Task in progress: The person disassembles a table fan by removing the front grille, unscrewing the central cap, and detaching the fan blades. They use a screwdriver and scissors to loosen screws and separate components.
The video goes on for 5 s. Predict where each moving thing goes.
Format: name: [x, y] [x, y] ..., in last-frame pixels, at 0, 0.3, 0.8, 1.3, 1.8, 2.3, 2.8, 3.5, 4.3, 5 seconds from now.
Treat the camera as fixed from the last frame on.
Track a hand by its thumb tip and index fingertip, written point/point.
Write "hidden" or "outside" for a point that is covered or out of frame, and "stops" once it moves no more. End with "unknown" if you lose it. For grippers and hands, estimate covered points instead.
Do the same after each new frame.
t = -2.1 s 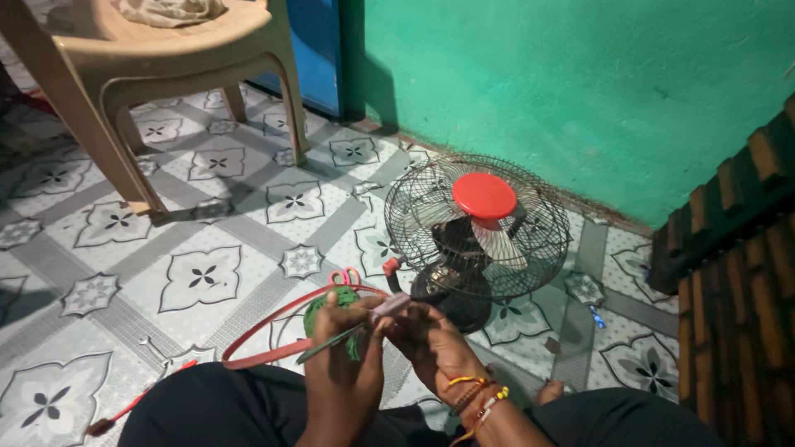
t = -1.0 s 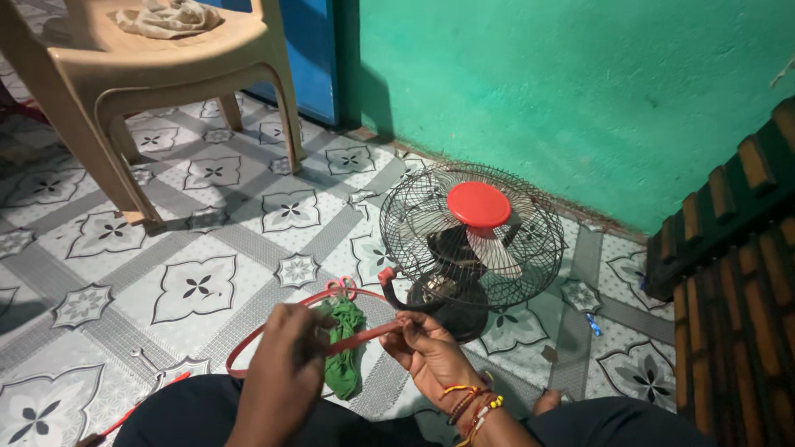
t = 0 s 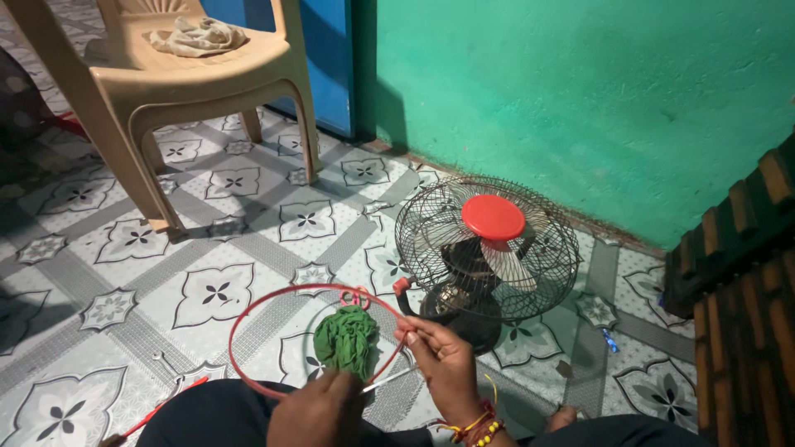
red plastic rim ring: [318, 343] [318, 351] [319, 351] [319, 349] [294, 343] [261, 320] [308, 304] stops
pink-handled screwdriver: [365, 390] [369, 397] [376, 404] [368, 395] [339, 370] [286, 329] [297, 327] [311, 359] [390, 253] [388, 248]
black table fan with white blades: [473, 276] [473, 276] [473, 276] [473, 276] [473, 276] [473, 276] [473, 276] [486, 276] [503, 268] [503, 268]
left hand: [361, 399]/[351, 382] [365, 404]/[356, 391] [366, 408]/[360, 400] [364, 407]/[356, 390] [331, 376]/[325, 364] [281, 329]/[276, 333] [304, 338]/[288, 321] [316, 333]/[311, 333] [410, 249]/[405, 248] [409, 252]/[402, 244]
right hand: [410, 337]/[405, 320] [411, 338]/[405, 318] [406, 336]/[399, 327] [407, 336]/[399, 324] [398, 344]/[406, 306] [400, 360]/[397, 332] [438, 314]/[437, 305] [506, 303]/[489, 314] [520, 285]/[576, 276] [531, 254]/[575, 243]

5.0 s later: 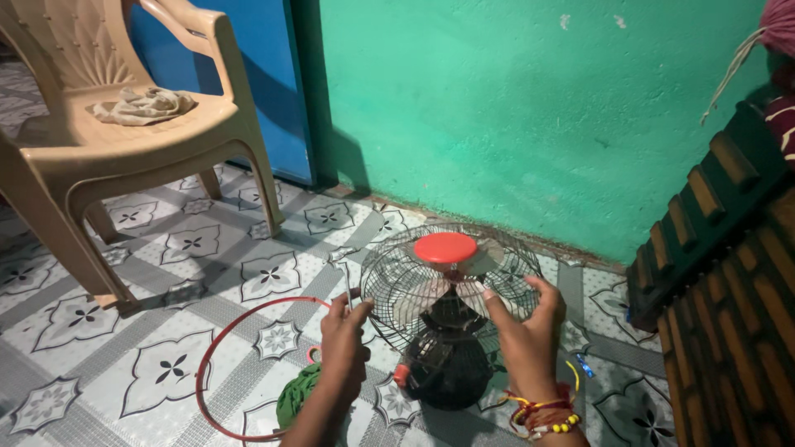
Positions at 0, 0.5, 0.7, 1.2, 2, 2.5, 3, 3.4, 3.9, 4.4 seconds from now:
pink-handled screwdriver: [349, 300] [247, 350] [155, 347] [258, 373] outside [379, 437] [365, 387] [376, 383] [375, 380] [379, 377]
front wire grille with red cap: [447, 266] [336, 259] [256, 242] [306, 304] [400, 397] [395, 409] [400, 411] stops
black table fan with white blades: [452, 325] [452, 325] [452, 325] [475, 278] [483, 270] stops
left hand: [369, 303]/[364, 293] [228, 310]/[244, 292] [144, 324]/[155, 310] [282, 359]/[285, 344] outside outside/[338, 429] [358, 377]/[359, 369] [366, 379]/[370, 363] [364, 379]/[368, 361] [370, 380]/[376, 364]
right hand: [488, 293]/[529, 277] [403, 340]/[431, 280] [364, 387]/[379, 328] [457, 341]/[449, 291] [470, 416]/[478, 362] [408, 446]/[405, 386] [416, 446]/[402, 385] stops

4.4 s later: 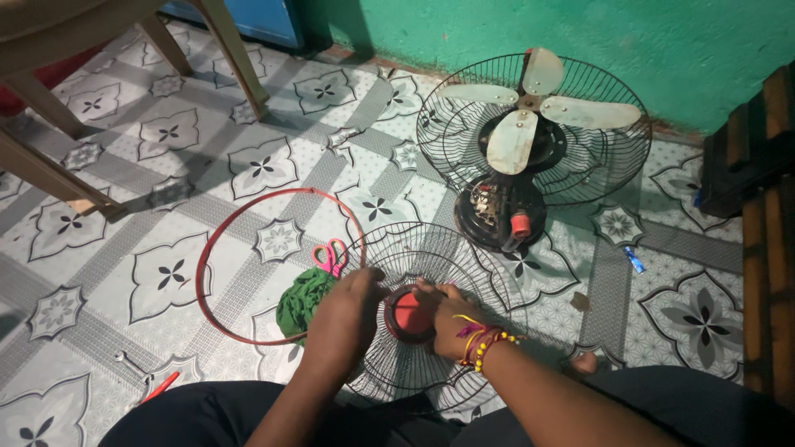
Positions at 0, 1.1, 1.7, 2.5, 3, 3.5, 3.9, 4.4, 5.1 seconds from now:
pink-handled screwdriver: [383, 292] [369, 290] [400, 287] [386, 276] [393, 292] [383, 288] [360, 278] [361, 276] [380, 295]
left hand: [371, 296]/[378, 278] [379, 284]/[345, 291] [384, 307]/[396, 268] [371, 297]/[383, 279] [382, 306]/[387, 273] [408, 287]/[382, 268] [381, 274]/[348, 279] [377, 269]/[364, 275] [390, 282]/[386, 285]
right hand: [431, 349]/[413, 291] [426, 350]/[411, 291] [394, 293]/[389, 285] [386, 297]/[376, 269] [391, 298]/[376, 274] [398, 291]/[387, 290] [413, 309]/[395, 274] [429, 342]/[420, 285] [420, 349]/[412, 297]

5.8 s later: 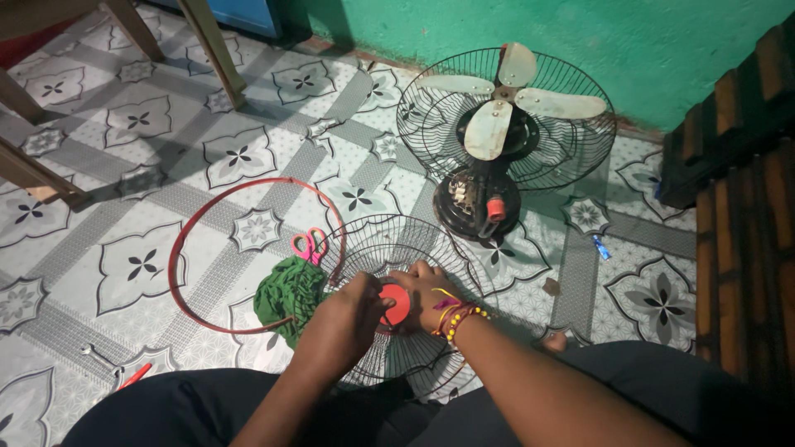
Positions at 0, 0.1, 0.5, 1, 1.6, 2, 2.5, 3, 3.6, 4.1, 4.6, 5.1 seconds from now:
pink-handled screwdriver: [376, 302] [378, 302] [378, 300] [385, 302] [384, 302] [384, 303] [379, 302] [382, 303] [383, 303] [384, 302] [399, 300] [383, 300]
left hand: [384, 305]/[375, 293] [384, 305]/[374, 296] [384, 306]/[375, 296] [390, 315]/[380, 296] [389, 314]/[379, 299] [389, 316]/[379, 298] [382, 312]/[376, 300] [386, 311]/[377, 300] [386, 313]/[378, 299] [385, 314]/[380, 300] [381, 323]/[408, 289] [407, 305]/[377, 303]
right hand: [392, 329]/[388, 277] [395, 330]/[389, 278] [394, 336]/[389, 278] [391, 336]/[390, 277] [390, 336]/[391, 277] [393, 335]/[391, 277] [394, 334]/[391, 277] [400, 335]/[391, 279] [392, 336]/[390, 278] [393, 336]/[388, 278] [399, 337]/[389, 294] [390, 330]/[386, 279]

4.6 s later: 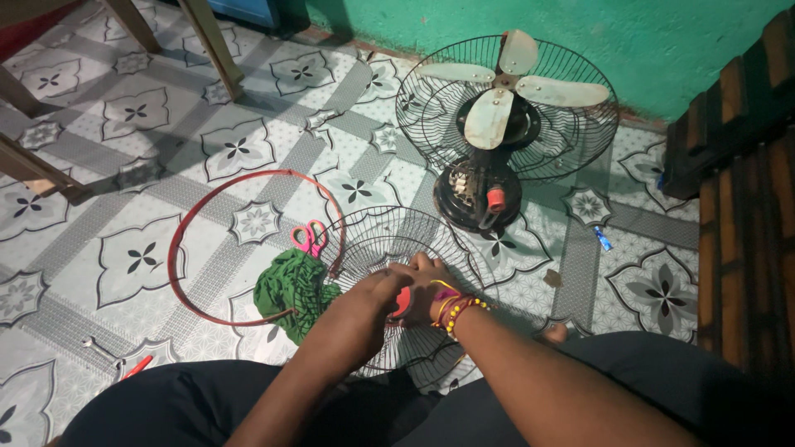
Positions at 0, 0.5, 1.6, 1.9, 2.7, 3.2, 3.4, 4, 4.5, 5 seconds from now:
pink-handled screwdriver: [395, 291] [379, 291] [383, 274] [398, 275] [384, 272] [384, 278] [385, 278] [399, 244] [405, 246] [405, 240]
left hand: [378, 314]/[405, 279] [403, 296]/[374, 294] [401, 279]/[369, 283] [396, 310]/[390, 257] [386, 309]/[384, 278] [392, 297]/[382, 274] [396, 284]/[368, 278] [382, 301]/[377, 300] [386, 307]/[378, 298] [340, 301]/[340, 301]
right hand: [397, 328]/[388, 285] [388, 320]/[384, 270] [379, 299]/[370, 283] [396, 309]/[388, 293] [389, 306]/[377, 292] [396, 298]/[382, 297] [396, 302]/[375, 291] [393, 254]/[390, 247] [400, 247]/[400, 239] [397, 243]/[402, 237]

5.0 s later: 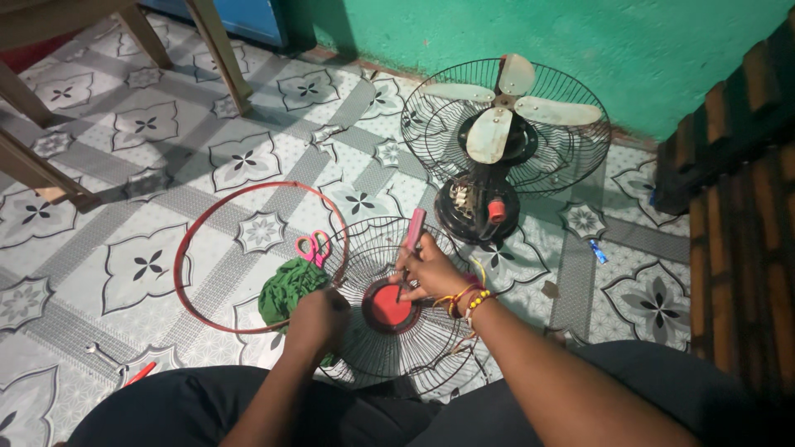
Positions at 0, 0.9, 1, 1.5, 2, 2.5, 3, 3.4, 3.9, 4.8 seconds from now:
pink-handled screwdriver: [409, 251] [407, 250] [404, 251] [408, 245] [407, 250] [409, 251] [410, 252] [409, 253] [407, 259] [375, 277]
left hand: [344, 310]/[343, 310] [383, 320]/[390, 301] [391, 320]/[392, 297] [340, 315]/[344, 317] [345, 323]/[345, 321] [351, 317]/[349, 320] [359, 327]/[359, 321] [357, 318]/[355, 318] [393, 310]/[388, 291] [379, 279]/[365, 270]
right hand: [401, 254]/[405, 248] [398, 259]/[398, 248] [398, 255]/[396, 250] [401, 248]/[403, 249] [398, 248]/[403, 255] [402, 250]/[405, 255] [400, 253]/[405, 257] [399, 256]/[405, 258] [401, 269]/[404, 270] [414, 299]/[408, 277]

